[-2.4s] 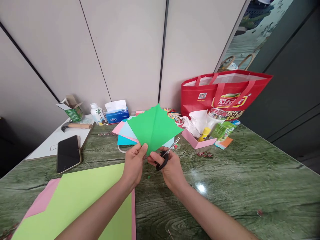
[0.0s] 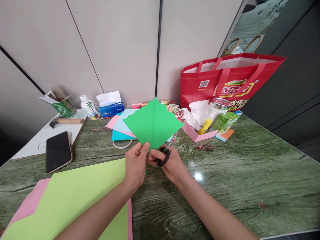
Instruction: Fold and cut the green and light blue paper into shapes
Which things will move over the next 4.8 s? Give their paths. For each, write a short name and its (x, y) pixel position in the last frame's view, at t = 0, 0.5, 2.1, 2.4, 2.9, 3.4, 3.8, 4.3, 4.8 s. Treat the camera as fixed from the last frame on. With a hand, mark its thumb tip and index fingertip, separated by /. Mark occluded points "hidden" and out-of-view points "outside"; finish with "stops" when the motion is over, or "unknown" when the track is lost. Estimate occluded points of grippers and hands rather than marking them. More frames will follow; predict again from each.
green paper sheet with scalloped edges: (154, 123) (153, 124) (147, 127) (148, 126) (148, 127) (148, 126) (146, 127) (152, 156) (149, 168)
black-handled scissors: (166, 151) (166, 151) (163, 153) (163, 153) (162, 154) (162, 154) (161, 155) (184, 131) (183, 137)
left hand: (153, 143)/(151, 147) (149, 140)/(145, 148) (133, 130)/(131, 133) (133, 130)/(129, 136) (133, 130)/(130, 136) (133, 129)/(131, 133) (132, 129)/(129, 135) (135, 146)/(131, 154) (136, 154)/(134, 161)
right hand: (152, 153)/(157, 150) (150, 157)/(155, 151) (145, 160)/(149, 159) (144, 159)/(148, 159) (144, 161)/(148, 160) (144, 160)/(148, 159) (144, 158)/(149, 157) (165, 138)/(171, 127) (165, 143)/(170, 135)

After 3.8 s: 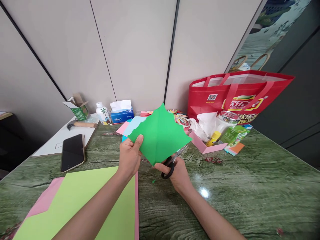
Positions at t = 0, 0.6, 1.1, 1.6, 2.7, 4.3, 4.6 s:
green paper sheet with scalloped edges: (159, 135) (163, 163) (160, 175) (150, 177) (149, 184) hidden (149, 188)
black-handled scissors: (171, 163) (195, 141) (193, 147) (196, 148) (198, 166) (197, 168) (196, 169)
left hand: (147, 136)/(143, 141) (148, 152)/(142, 160) (148, 159)/(145, 166) (139, 158)/(134, 166) (138, 162)/(137, 170) unknown
right hand: (155, 165)/(159, 163) (177, 147)/(182, 137) (176, 151)/(180, 144) (184, 157)/(183, 146) (195, 184)/(189, 171) (195, 188)/(192, 172) (192, 187)/(190, 172)

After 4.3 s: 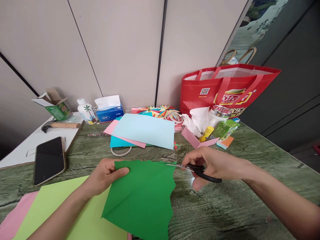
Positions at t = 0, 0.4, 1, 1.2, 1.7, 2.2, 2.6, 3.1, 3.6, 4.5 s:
green paper sheet with scalloped edges: hidden (141, 197) (141, 198) (141, 198) (141, 201) (142, 200) (142, 201) (142, 201) (142, 202) (143, 204)
black-handled scissors: (194, 169) (192, 171) (193, 171) (194, 172) (191, 173) (192, 174) (192, 173) (191, 174) (188, 174) (182, 177)
right hand: (193, 194)/(188, 174) (189, 193)/(186, 174) (193, 195)/(188, 176) (200, 201)/(186, 179) (191, 200)/(187, 178) (193, 199)/(190, 179) (189, 197)/(192, 180) (187, 198)/(191, 178) (185, 199)/(185, 178) (183, 192)/(174, 182)

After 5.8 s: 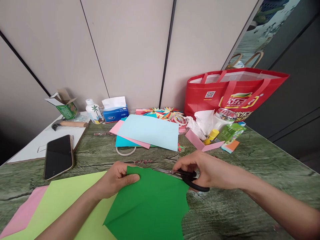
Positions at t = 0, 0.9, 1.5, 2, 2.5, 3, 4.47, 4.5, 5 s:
black-handled scissors: (182, 177) (176, 177) (175, 176) (173, 176) (167, 175) (164, 174) (159, 175) stops
left hand: (141, 178)/(142, 186) (141, 179)/(142, 187) (141, 179)/(142, 187) (141, 181)/(144, 186) (143, 182)/(142, 192) (142, 183)/(142, 192) (144, 186)/(136, 199) (144, 186)/(136, 199) (144, 186)/(139, 198)
right hand: (189, 183)/(176, 180) (189, 181)/(173, 180) (187, 180)/(172, 180) (183, 179)/(169, 182) (177, 180)/(165, 178) (175, 178)/(163, 178) (170, 179)/(159, 178) stops

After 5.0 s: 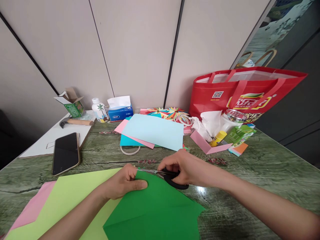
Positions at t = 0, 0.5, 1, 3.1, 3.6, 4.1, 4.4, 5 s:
green paper sheet with scalloped edges: (155, 209) (155, 209) (155, 209) (151, 161) (153, 160) (148, 154) (152, 161) (169, 142)
black-handled scissors: (163, 175) (163, 175) (162, 175) hidden hidden hidden (187, 157) (201, 148)
left hand: (149, 186)/(144, 198) (149, 186)/(142, 198) (149, 186)/(143, 198) (139, 153)/(138, 155) (139, 154)/(138, 155) (140, 156)/(138, 153) (140, 158)/(138, 150) (123, 144)/(117, 138)

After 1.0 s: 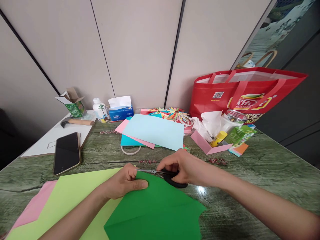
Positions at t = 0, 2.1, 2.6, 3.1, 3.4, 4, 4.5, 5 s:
green paper sheet with scalloped edges: (156, 209) (151, 160) (154, 160) (149, 154) (152, 160) (169, 142) (155, 177) (147, 164)
black-handled scissors: (163, 175) hidden hidden hidden (188, 157) (202, 148) (181, 161) (183, 162)
left hand: (149, 185)/(144, 197) (139, 153)/(139, 155) (140, 154)/(139, 155) (141, 156)/(139, 153) (141, 157)/(139, 150) (123, 144)/(117, 138) (146, 164)/(153, 158) (143, 156)/(141, 155)

